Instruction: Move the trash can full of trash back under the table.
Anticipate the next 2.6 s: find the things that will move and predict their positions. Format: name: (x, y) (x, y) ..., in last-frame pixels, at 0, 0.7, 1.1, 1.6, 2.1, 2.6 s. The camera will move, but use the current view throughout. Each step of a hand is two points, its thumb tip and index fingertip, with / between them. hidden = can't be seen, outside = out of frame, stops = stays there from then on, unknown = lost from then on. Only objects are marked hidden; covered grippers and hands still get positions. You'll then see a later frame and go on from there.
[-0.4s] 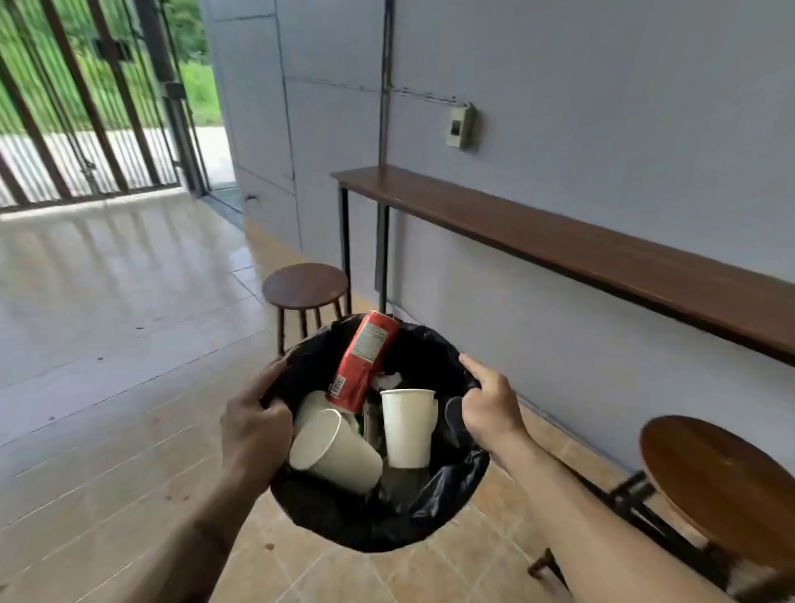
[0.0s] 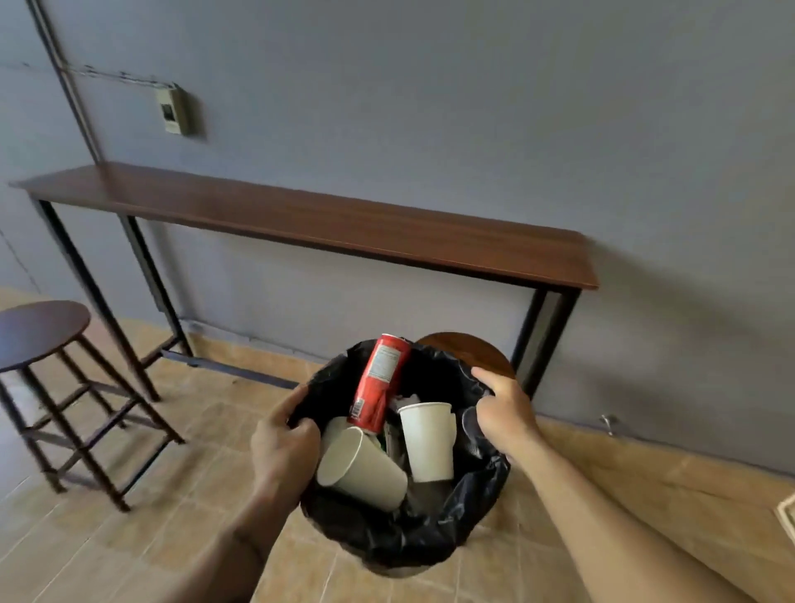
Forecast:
black-lined trash can full of trash: (397, 453) (616, 436) (674, 431) (611, 446) (570, 459) (567, 459)
left hand: (304, 427)/(312, 382) (551, 373)/(558, 351) (617, 385)/(615, 363) (577, 415)/(574, 402) (541, 438)/(537, 428) (544, 444)/(539, 434)
right hand: (491, 403)/(474, 366) (722, 460)/(713, 425) (753, 447)/(739, 421) (661, 459)/(653, 443) (603, 465)/(603, 453) (602, 466)/(598, 453)

